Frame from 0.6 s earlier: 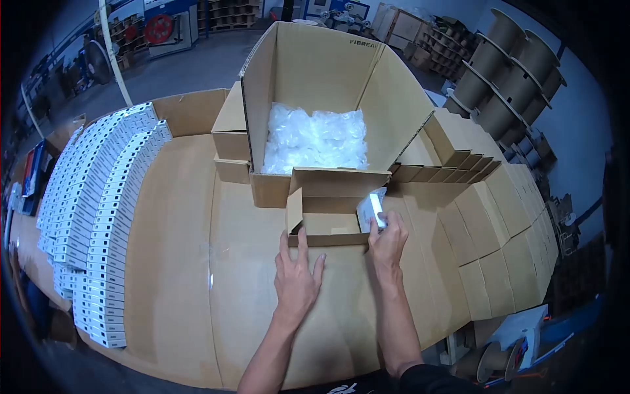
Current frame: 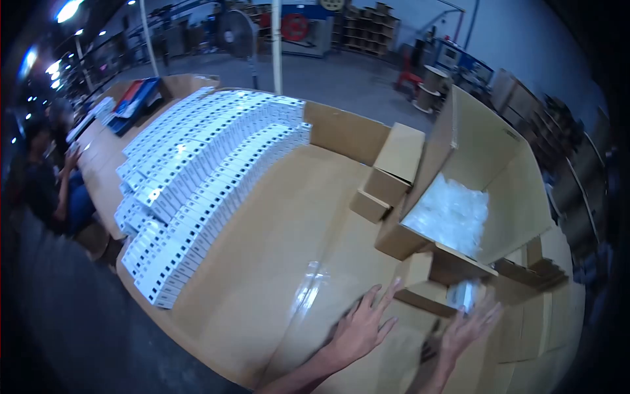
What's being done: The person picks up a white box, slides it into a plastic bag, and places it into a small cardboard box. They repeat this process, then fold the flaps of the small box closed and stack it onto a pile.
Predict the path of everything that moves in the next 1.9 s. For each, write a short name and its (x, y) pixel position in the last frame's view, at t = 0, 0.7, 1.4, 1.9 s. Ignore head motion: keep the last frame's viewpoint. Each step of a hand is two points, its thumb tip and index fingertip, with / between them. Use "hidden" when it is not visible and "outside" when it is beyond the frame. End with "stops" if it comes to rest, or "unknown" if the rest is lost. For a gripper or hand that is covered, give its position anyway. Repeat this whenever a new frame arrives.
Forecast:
small white box with logo: hidden (282, 107) (276, 111) (328, 186)
left hand: (394, 320)/(394, 280) (289, 154)/(279, 129) (291, 155)/(269, 126) (261, 157)/(293, 176)
right hand: (467, 307)/(488, 292) (295, 147)/(297, 127) (288, 118)/(288, 107) (346, 208)/(349, 188)

